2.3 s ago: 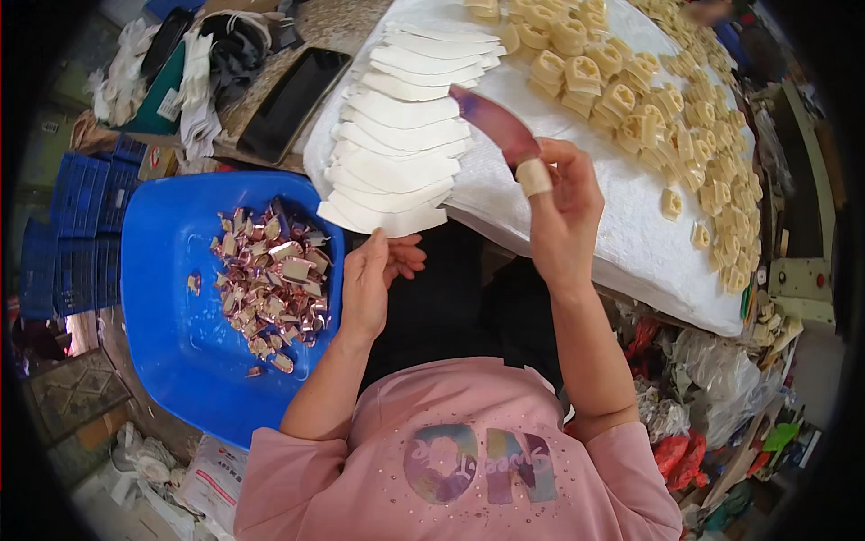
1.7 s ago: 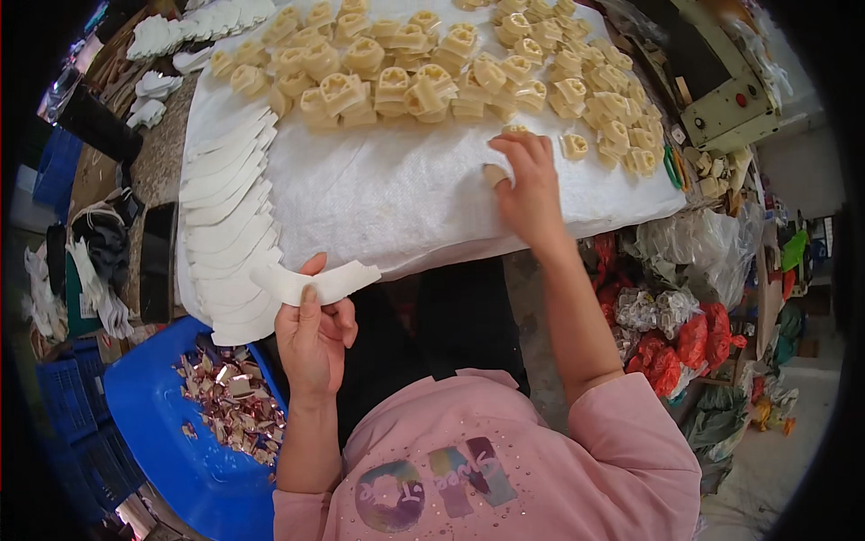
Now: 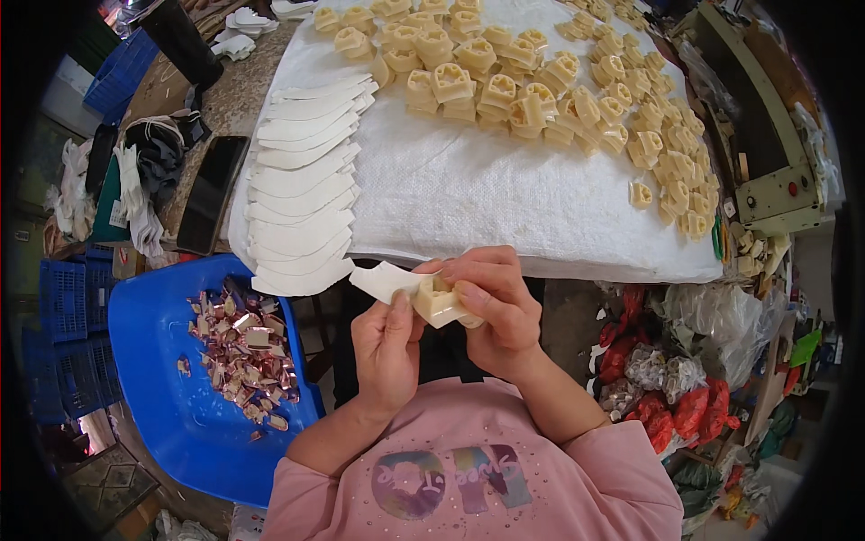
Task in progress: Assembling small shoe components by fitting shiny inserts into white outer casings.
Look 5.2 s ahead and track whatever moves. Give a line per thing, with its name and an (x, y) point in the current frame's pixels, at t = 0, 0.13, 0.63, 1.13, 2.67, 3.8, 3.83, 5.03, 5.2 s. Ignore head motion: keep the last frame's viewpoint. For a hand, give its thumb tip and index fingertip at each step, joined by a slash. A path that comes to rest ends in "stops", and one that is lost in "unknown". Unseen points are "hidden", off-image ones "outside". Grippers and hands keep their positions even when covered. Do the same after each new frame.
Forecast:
curved white strip with shiny pink face: (399, 283) (402, 286) (416, 284) (433, 285) (460, 290) (456, 321) (455, 320) (462, 296) (460, 290)
beige plastic heel block: (438, 300) (441, 300) (439, 286) (441, 283) (445, 316) (453, 320) (452, 319) (464, 298) (462, 289)
left hand: (398, 293)/(432, 265) (401, 296)/(430, 268) (397, 287)/(411, 277) (418, 302)/(428, 278) (438, 323)/(435, 328) (446, 322)/(440, 322) (445, 321)/(442, 322) (456, 300)/(447, 293) (458, 307)/(454, 297)
right hand: (451, 300)/(459, 288) (449, 301)/(456, 285) (462, 305)/(450, 295) (464, 301)/(452, 294) (480, 286)/(464, 278) (458, 315)/(446, 282) (455, 314)/(444, 281) (488, 288)/(481, 287) (472, 286)/(459, 252)

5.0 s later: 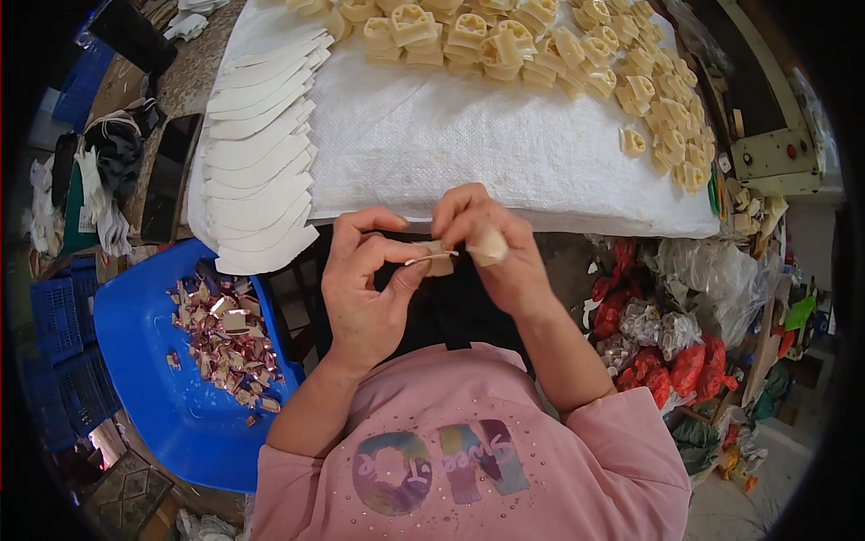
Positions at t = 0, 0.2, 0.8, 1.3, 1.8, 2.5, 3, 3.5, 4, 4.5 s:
curved white strip with shiny pink face: (432, 257) (430, 250) (419, 264) (427, 274) (414, 257) (414, 239) (422, 252) (438, 262) (429, 253) (403, 241)
beige plastic heel block: (435, 260) (433, 249) (423, 272) (430, 282) (419, 266) (417, 249) (427, 259) (436, 270) (426, 257) (400, 245)
left hand: (427, 262)/(417, 255) (430, 270)/(424, 259) (401, 257)/(415, 211) (408, 262)/(422, 218) (401, 248)/(407, 209) (432, 298)/(385, 185) (433, 273)/(422, 220) (448, 276)/(424, 237) (449, 254)/(415, 231) (431, 249)/(400, 224)
right hand: (461, 246)/(452, 245) (443, 245)/(427, 208) (430, 254)/(434, 215) (420, 246)/(405, 254) (424, 260)/(399, 226) (419, 250)/(429, 232) (439, 218)/(436, 235) (456, 234)/(437, 241) (455, 228)/(427, 224) (448, 227)/(423, 204)

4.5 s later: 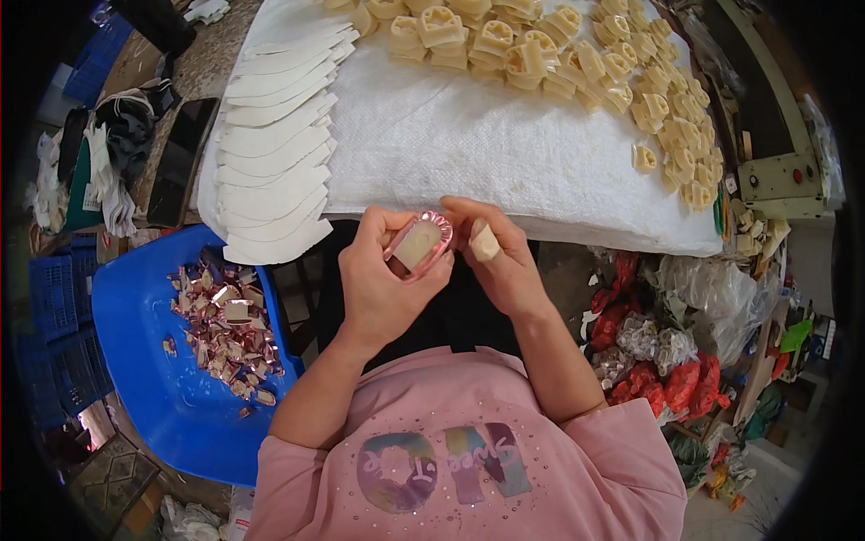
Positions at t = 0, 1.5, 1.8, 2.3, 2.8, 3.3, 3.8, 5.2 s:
curved white strip with shiny pink face: hidden (272, 215) (255, 212) (255, 216) (377, 164) (381, 201) (357, 208) (390, 241)
beige plastic heel block: hidden hidden hidden hidden hidden (541, 52) (498, 148) (442, 257)
left hand: (449, 251)/(420, 224) (228, 263)/(212, 248) (251, 218)/(231, 196) (258, 221)/(237, 199) (255, 229)/(221, 203) (377, 192)/(408, 196) (333, 196)/(366, 187) (394, 252)/(422, 226)
right hand: (466, 231)/(442, 205) (317, 206)/(298, 192) (274, 197)/(252, 192) (277, 200)/(254, 197) (377, 175)/(380, 143) (543, 100)/(529, 70) (519, 153)/(503, 140) (448, 255)/(457, 237)

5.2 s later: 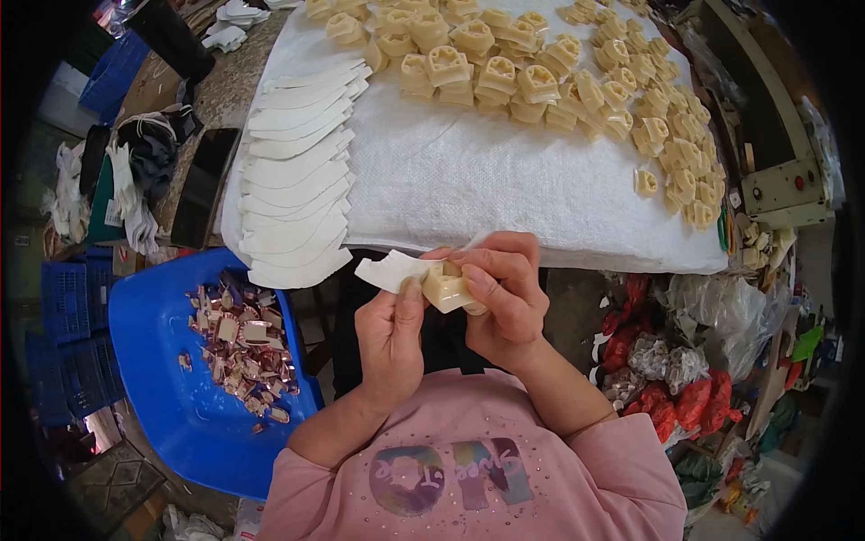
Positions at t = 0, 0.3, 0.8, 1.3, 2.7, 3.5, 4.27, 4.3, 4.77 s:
curved white strip with shiny pink face: (401, 272) (400, 267) (406, 280) (429, 286) (456, 279) (459, 313) (455, 279) (456, 279) (460, 283)
beige plastic heel block: (447, 288) (432, 279) (423, 274) (441, 283) (452, 299) (459, 309) (462, 292) (461, 293) (455, 279)
left hand: (405, 282)/(431, 257) (392, 276)/(414, 256) (404, 284)/(412, 268) (420, 288)/(420, 264) (436, 313)/(439, 313) (443, 311)/(442, 319) (443, 280)/(436, 270) (444, 280)/(437, 271) (453, 294)/(440, 287)
right hand: (455, 284)/(461, 270) (441, 286)/(446, 270) (455, 296)/(437, 282) (450, 294)/(444, 275) (494, 277)/(468, 274) (466, 310)/(451, 273) (459, 276)/(460, 263) (461, 276)/(463, 264) (479, 285)/(470, 252)

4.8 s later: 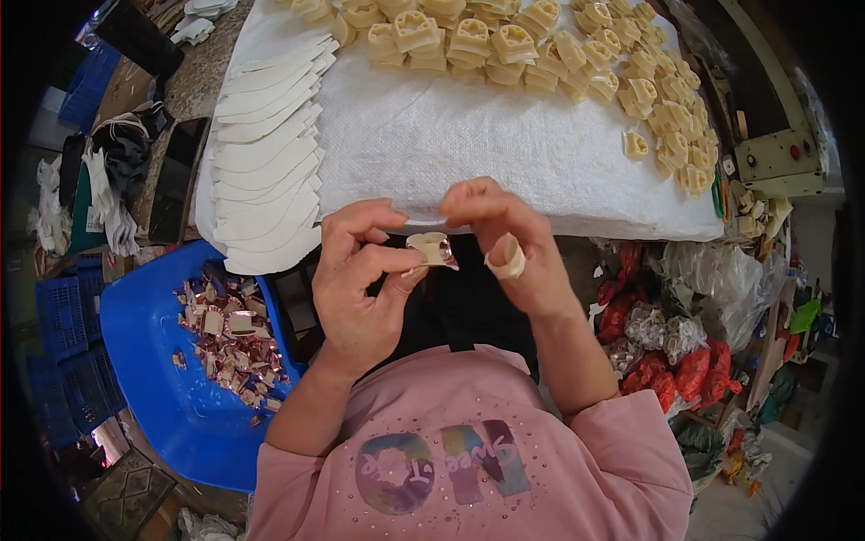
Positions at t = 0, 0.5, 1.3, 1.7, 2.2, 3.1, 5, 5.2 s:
curved white strip with shiny pink face: (437, 254) (424, 276) (427, 270) (417, 256) (412, 239) (434, 259) (386, 256) (294, 270)
beige plastic heel block: (428, 249) (428, 270) (431, 279) (421, 265) (415, 249) (435, 266) (391, 263) (296, 275)
left hand: (430, 266)/(415, 260) (413, 260)/(432, 211) (410, 269)/(413, 216) (415, 257)/(409, 207) (441, 300)/(382, 189) (450, 271)/(423, 238) (386, 280)/(381, 265) (289, 288)/(277, 271)
right hand: (457, 255)/(445, 220) (433, 287)/(430, 224) (425, 267)/(399, 253) (432, 267)/(407, 231) (415, 260)/(428, 226) (453, 228)/(444, 238) (383, 264)/(392, 245) (354, 235)/(348, 213)

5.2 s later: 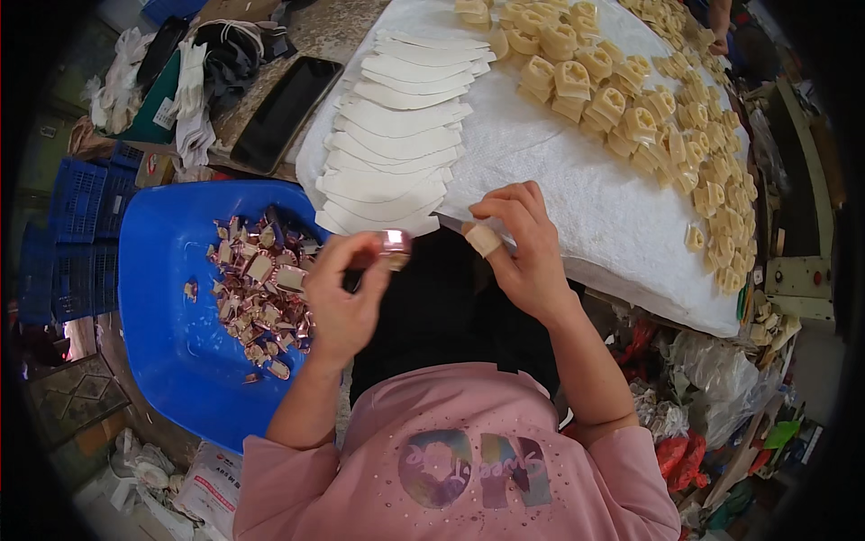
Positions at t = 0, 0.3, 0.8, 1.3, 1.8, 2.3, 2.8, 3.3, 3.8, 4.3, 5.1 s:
curved white strip with shiny pink face: (395, 156) (395, 156) (395, 156) (392, 138) (442, 164) (504, 197) (502, 203) (512, 201) (513, 212) (514, 234) (511, 241)
beige plastic heel block: hidden hidden hidden hidden hidden (645, 125) (657, 134) (574, 181) (616, 185) (553, 272) (540, 262)
beige plastic heel block: hidden hidden hidden hidden hidden (636, 135) (656, 149) (571, 188) (581, 185) stops
left hand: (380, 262)/(375, 241) (257, 270)/(247, 251) (411, 202)/(418, 168) (430, 199)/(437, 166) (461, 231)/(460, 176) (476, 190)/(499, 182) (479, 198)/(502, 194) (486, 195)/(509, 190) (485, 206)/(508, 192) (496, 245)/(526, 233) (495, 252)/(515, 236)
right hand: (470, 236)/(476, 215) (458, 207)/(455, 185) (479, 130)/(468, 113) (453, 133)/(448, 125) (527, 215)/(532, 202) (630, 176)/(638, 153) (637, 169)/(651, 138) (573, 205)/(568, 182) (615, 196)/(620, 174) (544, 270)/(574, 262) (535, 270)/(555, 258)

